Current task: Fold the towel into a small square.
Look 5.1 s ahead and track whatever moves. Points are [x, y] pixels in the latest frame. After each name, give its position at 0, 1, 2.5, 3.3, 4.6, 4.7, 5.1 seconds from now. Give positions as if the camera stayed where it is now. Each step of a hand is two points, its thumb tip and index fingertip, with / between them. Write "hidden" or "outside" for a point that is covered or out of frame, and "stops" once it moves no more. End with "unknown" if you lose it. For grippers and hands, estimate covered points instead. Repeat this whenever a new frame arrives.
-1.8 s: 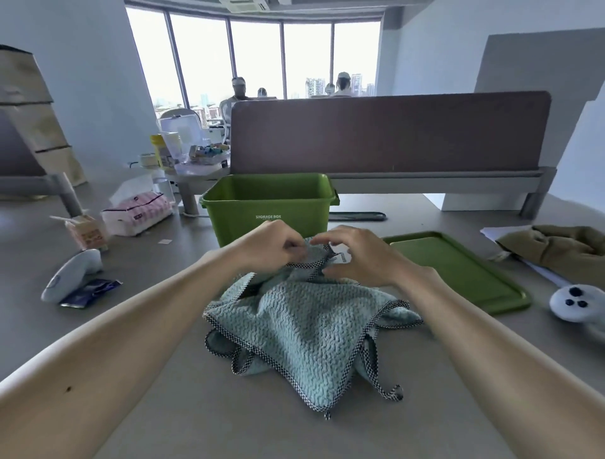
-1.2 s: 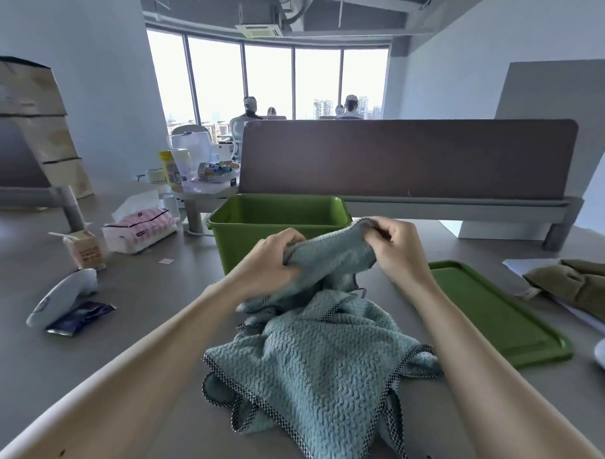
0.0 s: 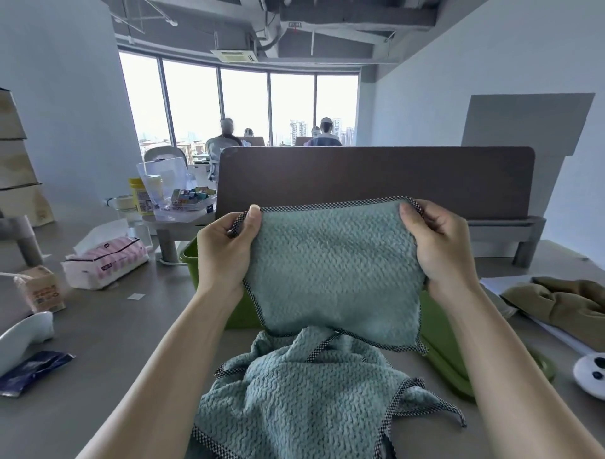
teal towel with checkered trim: [334, 270] [334, 277] [340, 288] [314, 283] [295, 267] [298, 267] [313, 264]
left hand: [259, 200]/[258, 238] [277, 203]/[275, 219] [325, 228]/[326, 196] [289, 199]/[289, 209] [236, 193]/[242, 203] [235, 193]/[242, 204] [242, 209]/[249, 213]
right hand: [402, 202]/[389, 209] [370, 209]/[379, 227] [346, 227]/[341, 246] [318, 262]/[336, 268] [355, 276]/[369, 287] [361, 285]/[376, 293] [383, 257]/[383, 254]

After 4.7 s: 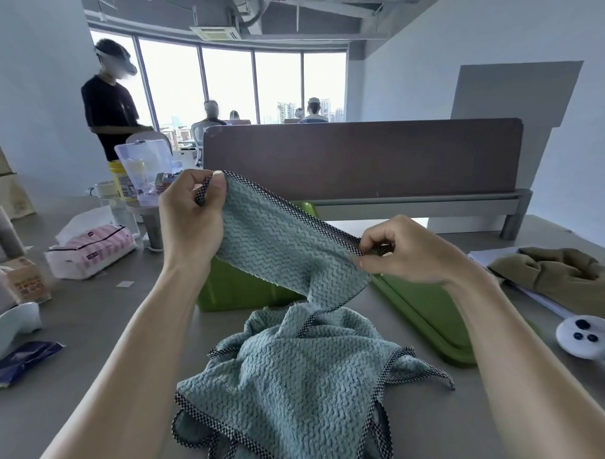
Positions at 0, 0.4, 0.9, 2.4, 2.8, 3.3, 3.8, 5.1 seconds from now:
teal towel with checkered trim: [286, 244] [302, 241] [307, 328] [347, 297] [343, 317] [346, 322] [338, 307] [340, 329]
left hand: [218, 170]/[226, 181] [227, 187]/[234, 191] [261, 320]/[259, 305] [355, 244]/[347, 262] [370, 273]/[369, 270] [329, 299]/[322, 298] [273, 271]/[272, 264] [350, 305]/[358, 247]
right hand: [351, 260]/[367, 267] [372, 231]/[373, 228] [370, 290]/[359, 268] [387, 289]/[388, 291] [376, 289]/[369, 282] [396, 280]/[395, 283] [397, 272]/[389, 284] [365, 345]/[355, 292]

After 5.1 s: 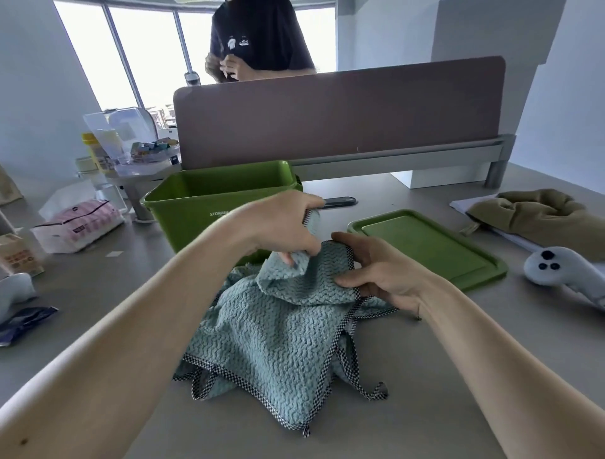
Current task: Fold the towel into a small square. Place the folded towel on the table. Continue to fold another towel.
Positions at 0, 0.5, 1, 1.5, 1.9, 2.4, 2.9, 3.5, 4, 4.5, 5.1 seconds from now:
teal towel with checkered trim: [312, 273] [316, 269] [320, 267] [320, 257] [330, 245] [322, 237] [297, 241] [104, 301] [52, 365] stops
left hand: [317, 248]/[326, 194] [312, 240]/[304, 225] [302, 237]/[306, 232] [309, 221]/[296, 215] [294, 221]/[293, 228] [315, 258]/[308, 205] [278, 252]/[284, 222] [86, 355]/[82, 266] [32, 379]/[32, 329] [67, 366]/[62, 316] [264, 304]/[258, 282]
right hand: [336, 285]/[329, 240] [357, 265]/[326, 251] [345, 239]/[336, 239] [347, 222]/[339, 226] [364, 217]/[378, 214] [334, 248]/[335, 201] [309, 272]/[317, 203] [146, 323]/[138, 248] [62, 369]/[75, 298] [85, 360]/[93, 303] [285, 273]/[288, 271]

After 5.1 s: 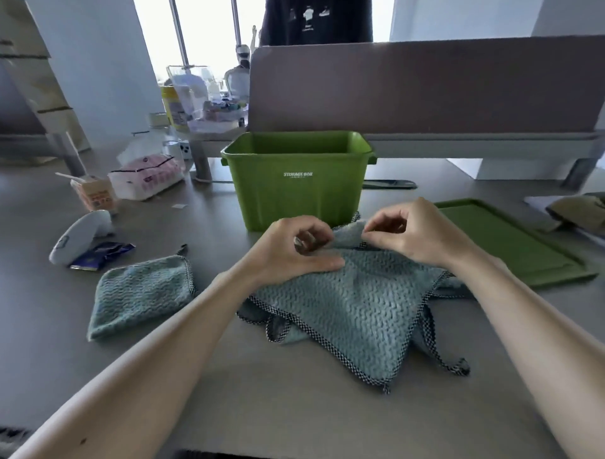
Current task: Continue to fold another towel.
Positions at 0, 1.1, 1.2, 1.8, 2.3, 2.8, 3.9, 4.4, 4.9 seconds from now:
teal towel with checkered trim: [354, 298] [375, 237] [392, 230] [395, 232] [402, 229] [401, 229] [416, 244] [389, 287] [373, 293]
left hand: [340, 265]/[332, 244] [354, 236]/[342, 239] [371, 249]/[357, 245] [347, 227]/[349, 231] [338, 229]/[352, 219] [335, 254]/[332, 250] [399, 246]/[397, 207] [319, 305]/[315, 291] [294, 287]/[284, 296]
right hand: [362, 239]/[365, 238] [386, 226]/[419, 247] [405, 211]/[427, 236] [412, 191]/[416, 222] [423, 189]/[410, 206] [436, 188]/[439, 180] [419, 207]/[420, 188] [443, 232]/[432, 230] [450, 337]/[440, 322]

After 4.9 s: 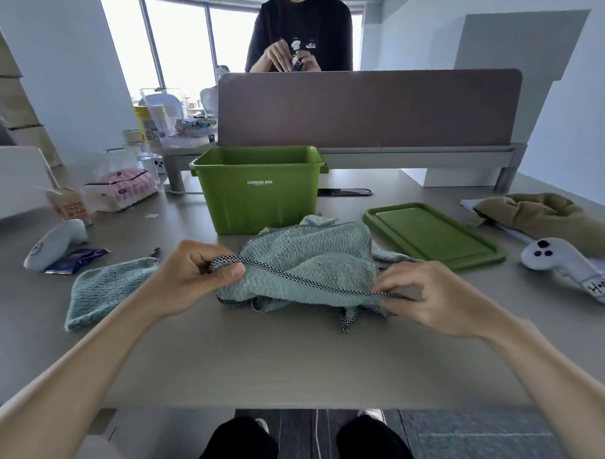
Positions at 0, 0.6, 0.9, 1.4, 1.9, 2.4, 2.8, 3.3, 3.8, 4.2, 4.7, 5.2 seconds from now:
teal towel with checkered trim: [307, 268] [305, 269] [302, 272] [312, 240] [315, 232] [320, 235] [320, 228] [318, 227] [314, 239] [307, 253] [323, 255] [324, 263]
left hand: [244, 265]/[241, 279] [254, 254]/[242, 261] [251, 256]/[238, 253] [258, 215]/[249, 205] [255, 209]/[251, 205] [263, 220]/[275, 213] [250, 187]/[261, 212] [241, 191]/[245, 217] [254, 196]/[250, 213] [286, 212]/[277, 209] [335, 220]/[331, 200] [360, 239]/[355, 210]
right hand: [373, 303]/[370, 295] [350, 238]/[359, 244] [347, 243]/[360, 245] [363, 210]/[372, 217] [372, 196]/[378, 184] [381, 188]/[391, 210] [388, 184]/[391, 203] [389, 184]/[386, 196] [362, 203]/[370, 224] [343, 233]/[343, 238] [348, 237]/[347, 238] [350, 233]/[345, 236]

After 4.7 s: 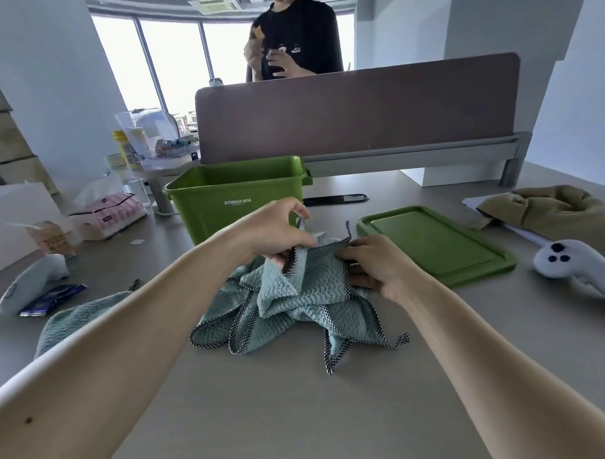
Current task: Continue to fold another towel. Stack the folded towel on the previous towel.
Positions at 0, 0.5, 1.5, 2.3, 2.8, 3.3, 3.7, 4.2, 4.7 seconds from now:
teal towel with checkered trim: [307, 278] [308, 288] [324, 245] [296, 245] [294, 247] [190, 262] [78, 304] [74, 320] [80, 328]
left hand: [316, 239]/[312, 217] [345, 260]/[339, 226] [294, 241]/[276, 215] [298, 268]/[296, 231] [292, 274]/[281, 216] [185, 294]/[178, 224] [63, 336]/[75, 275] [48, 358]/[65, 293] [58, 346]/[75, 303]
right hand: [334, 255]/[333, 256] [335, 252]/[330, 255] [343, 224]/[330, 213] [319, 259]/[319, 211] [321, 263]/[316, 216] [220, 277]/[222, 217] [119, 309]/[120, 264] [107, 320]/[105, 290] [92, 339]/[103, 292]

